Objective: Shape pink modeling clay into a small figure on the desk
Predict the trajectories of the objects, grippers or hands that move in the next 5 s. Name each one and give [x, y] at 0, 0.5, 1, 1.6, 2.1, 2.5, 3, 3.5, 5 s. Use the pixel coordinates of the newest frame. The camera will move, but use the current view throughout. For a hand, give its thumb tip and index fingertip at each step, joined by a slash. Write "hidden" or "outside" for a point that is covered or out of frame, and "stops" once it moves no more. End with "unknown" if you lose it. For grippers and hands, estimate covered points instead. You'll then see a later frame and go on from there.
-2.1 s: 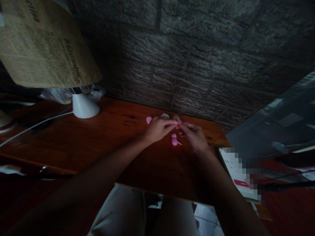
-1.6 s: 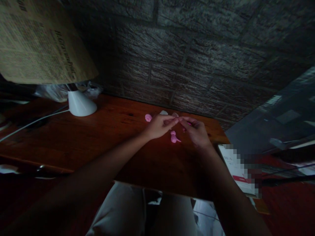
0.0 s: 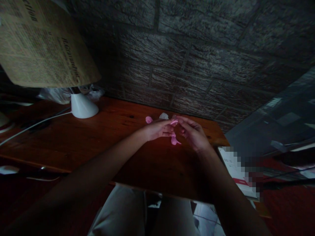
left hand: [178, 119]/[175, 126] [179, 119]/[175, 127] [178, 123]/[176, 123] [176, 123]/[177, 123] [176, 124]/[178, 124] [176, 125]/[177, 126] [176, 126]/[177, 126] [176, 127]/[178, 126] [176, 124]/[178, 124]
right hand: [178, 122]/[176, 119] [177, 123]/[175, 121] [177, 121]/[175, 121] [177, 123]/[177, 122] [179, 123]/[177, 123] [178, 124]/[177, 124] [179, 124]/[178, 124] [180, 123]/[179, 125] [178, 123]/[177, 122]

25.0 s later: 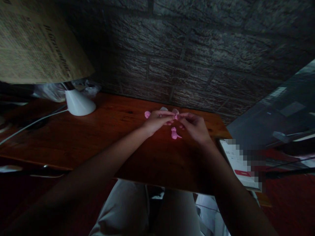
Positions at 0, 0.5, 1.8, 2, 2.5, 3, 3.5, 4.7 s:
right hand: [176, 118]/[176, 119] [176, 120]/[175, 121] [179, 120]/[177, 118] [178, 121]/[178, 119] [178, 121]/[177, 121] [178, 121]/[177, 121] [178, 120]/[178, 121] [178, 116]/[176, 112]

